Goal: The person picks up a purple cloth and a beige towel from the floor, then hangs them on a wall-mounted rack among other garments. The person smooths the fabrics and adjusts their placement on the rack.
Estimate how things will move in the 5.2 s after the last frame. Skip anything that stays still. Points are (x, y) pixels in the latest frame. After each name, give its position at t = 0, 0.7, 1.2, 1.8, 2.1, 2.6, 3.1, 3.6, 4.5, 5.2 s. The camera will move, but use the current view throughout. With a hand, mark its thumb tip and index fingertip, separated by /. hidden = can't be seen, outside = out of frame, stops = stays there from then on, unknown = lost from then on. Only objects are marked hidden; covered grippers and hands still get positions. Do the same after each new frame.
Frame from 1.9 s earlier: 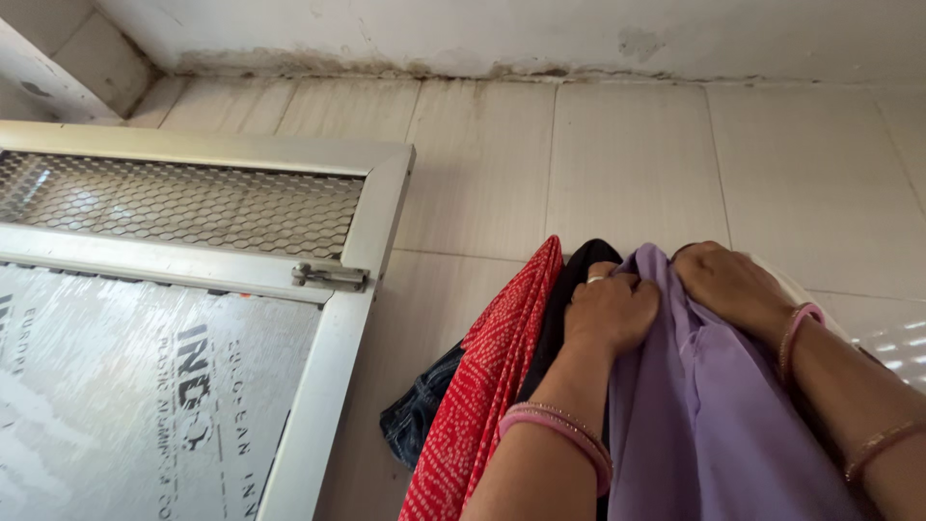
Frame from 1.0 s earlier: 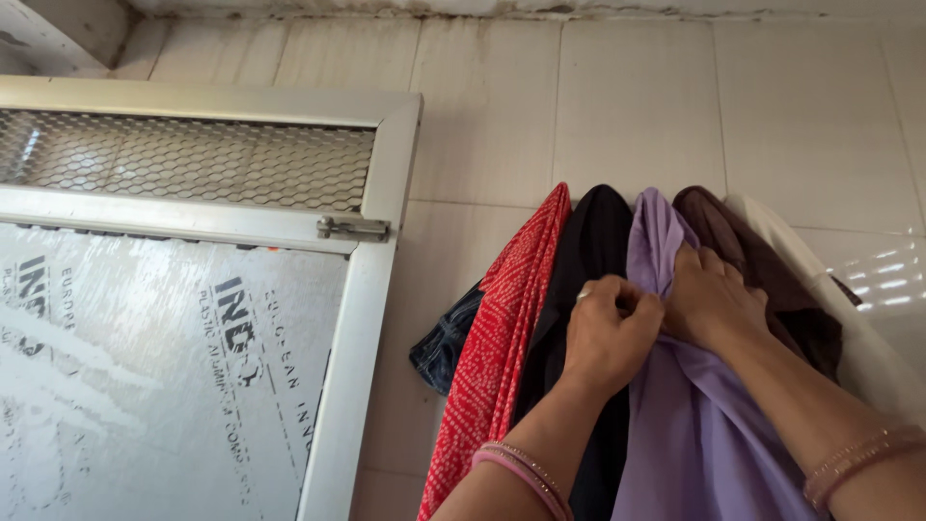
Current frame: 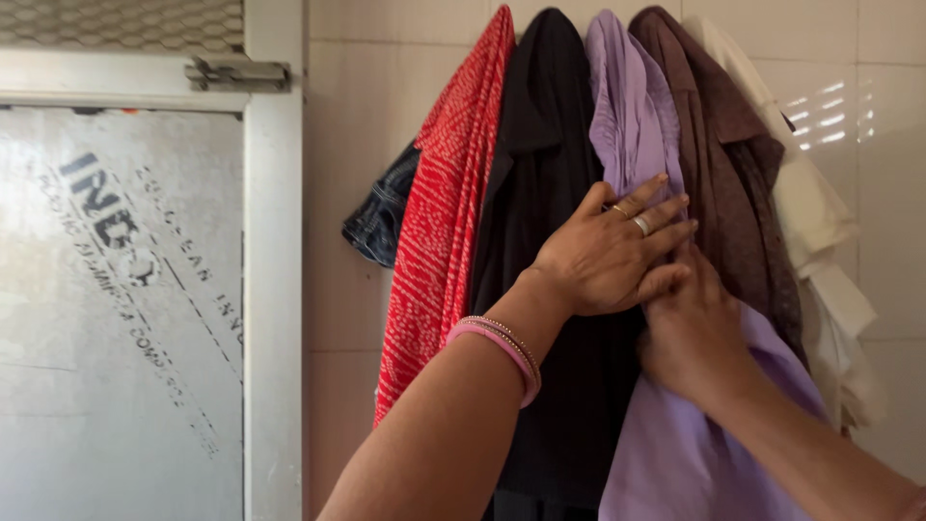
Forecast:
purple cloth: (687, 412) (703, 422) (701, 412) (701, 416) (707, 381) (697, 380) (791, 404) (805, 379) (710, 315) (696, 342)
left hand: (683, 277)/(684, 221) (726, 459)/(710, 401) outside/(741, 514) outside outside outside (824, 458)/(808, 431) (778, 133)/(776, 116) (730, 67)/(722, 27) (743, 207)/(731, 117)
right hand: (648, 333)/(652, 255) outside/(655, 446) outside outside outside/(694, 507) outside outside (789, 188)/(787, 173) (661, 172)/(717, 71) (650, 448)/(630, 397)

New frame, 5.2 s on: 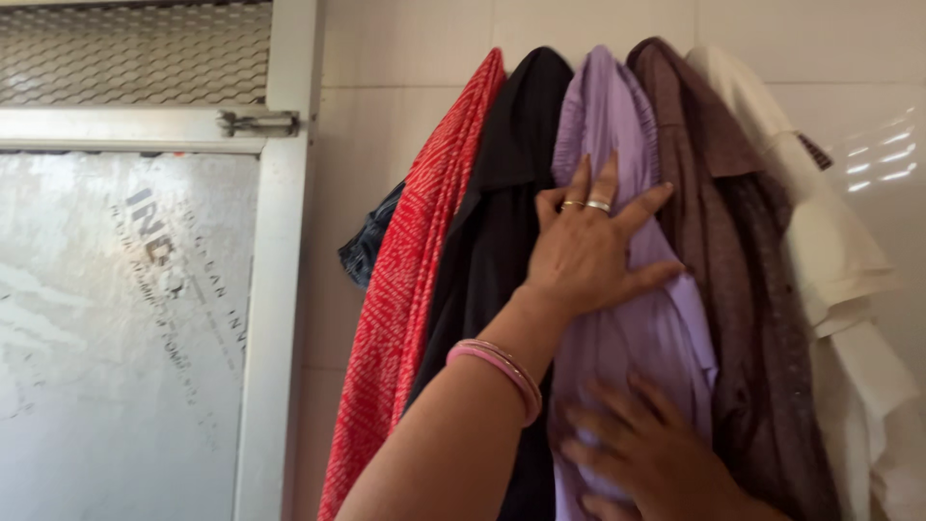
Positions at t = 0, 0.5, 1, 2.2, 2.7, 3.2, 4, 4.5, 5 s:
purple cloth: (634, 398) (626, 400) (630, 401) (586, 407) (608, 412) (612, 420) (607, 485) (622, 472) (579, 490)
left hand: (677, 270)/(665, 186) (668, 294)/(665, 212) (673, 302)/(666, 225) (620, 247)/(606, 205) (658, 405)/(651, 309) outside/(651, 505) outside outside (598, 479)/(606, 430)
right hand: (593, 500)/(578, 447) (637, 382)/(632, 366) outside/(608, 513) (579, 383)/(563, 345) outside outside outside outside (606, 460)/(594, 356)

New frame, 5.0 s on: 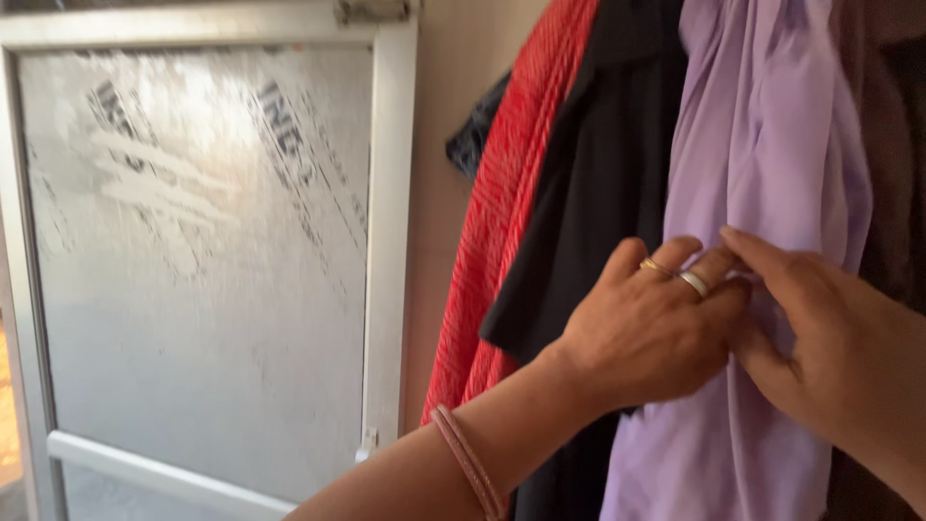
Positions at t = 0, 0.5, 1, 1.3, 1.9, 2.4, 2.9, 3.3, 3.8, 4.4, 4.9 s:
purple cloth: (752, 289) (793, 146) outside outside outside (806, 118) (781, 157) (806, 181) (864, 158) (924, 185) outside
left hand: (724, 328)/(739, 290) (625, 99)/(658, 41) (603, 33)/outside (591, 30)/outside (691, 120)/(712, 66) (694, 139)/(713, 80) (797, 115)/(836, 40) (839, 169)/(862, 101) (854, 195)/(870, 114) (868, 211)/(861, 139) (910, 285)/(841, 193)
right hand: (728, 319)/(734, 232) (667, 93)/(662, 2) (613, 29)/outside (601, 45)/outside (629, 227)/(623, 159) (735, 39)/outside (748, 232)/(740, 167) (842, 266)/(816, 245) (908, 41)/outside (882, 245)/outside (893, 308)/outside

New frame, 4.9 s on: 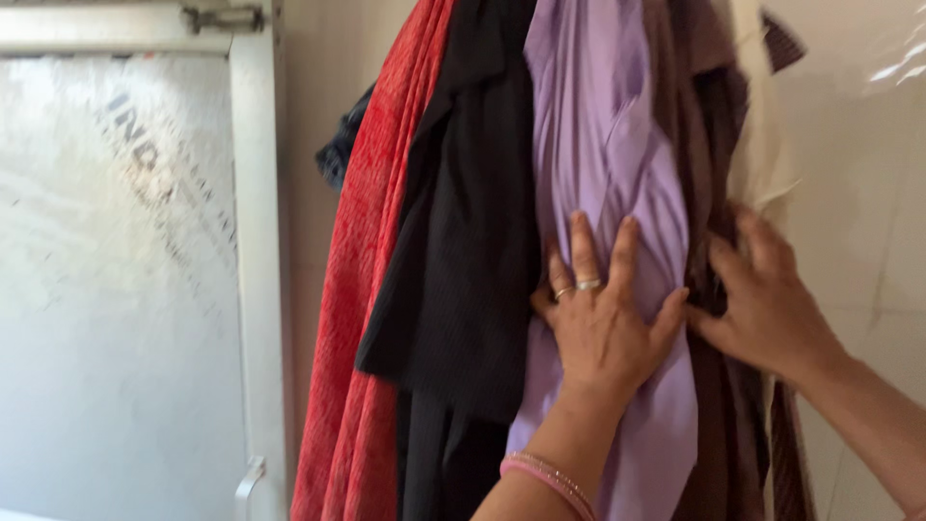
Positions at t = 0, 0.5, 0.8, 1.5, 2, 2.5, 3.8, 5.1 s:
purple cloth: (615, 268) (606, 340) (613, 361) (582, 356) (567, 351) (556, 367) (565, 332) hidden
left hand: (680, 297)/(624, 222) (619, 431)/(583, 350) (616, 455)/(557, 363) outside/(582, 487) outside outside outside (494, 325)/(498, 324)
right hand: (686, 313)/(707, 238) (633, 405)/(664, 335) (623, 433)/(658, 371) outside/(614, 474) outside/(587, 514) outside outside (541, 334)/(557, 296)

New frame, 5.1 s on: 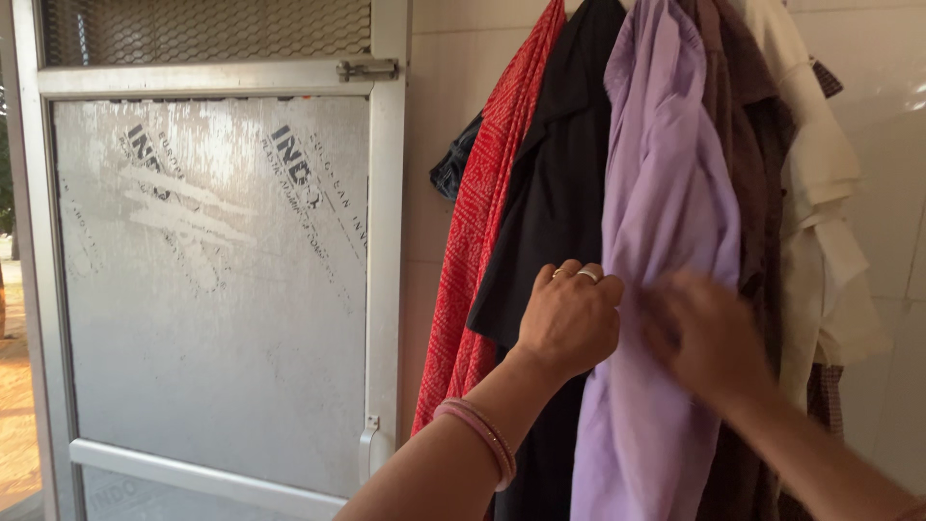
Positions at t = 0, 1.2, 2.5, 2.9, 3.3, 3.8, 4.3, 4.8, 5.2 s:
purple cloth: (666, 282) (672, 208) (652, 191) (655, 194) (663, 207) (672, 212) (675, 213) (676, 229) (675, 237)
left hand: (606, 307)/(607, 307) (679, 208)/(670, 144) (577, 118)/(589, 69) (646, 122)/(665, 68) (662, 122)/(677, 78) (670, 170)/(679, 78) (677, 185)/(673, 82) (687, 203)/(716, 115) (709, 226)/(749, 177)
right hand: (638, 315)/(649, 290) (653, 111)/(670, 64) (634, 105)/(630, 56) (613, 132)/(632, 73) (615, 223)/(616, 176) (670, 161)/(669, 155) (690, 90)/(740, 41) (707, 183)/(753, 125) (713, 238)/(744, 194)

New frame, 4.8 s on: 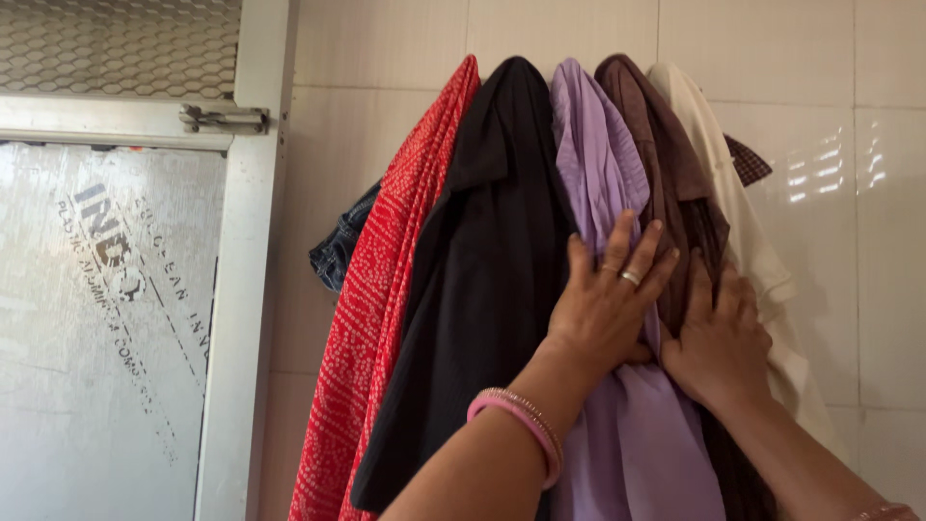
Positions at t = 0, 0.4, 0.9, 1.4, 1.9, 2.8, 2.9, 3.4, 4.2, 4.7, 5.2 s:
purple cloth: (634, 384) (633, 394) (640, 402) (633, 410) (626, 403) (647, 408) (647, 408) (642, 421) (618, 403) (608, 421) (617, 439)
left hand: (647, 354)/(674, 248) (679, 387)/(717, 324) (688, 408)/(722, 358) (721, 475)/(733, 410) outside outside outside (697, 401)/(681, 318) outside outside outside
right hand: (660, 322)/(702, 256) (682, 398)/(711, 342) (748, 305)/(778, 269) (727, 439)/(779, 409) outside/(797, 516) outside (878, 465)/(868, 470) (695, 406)/(717, 335) outside/(727, 516) outside/(601, 475) outside

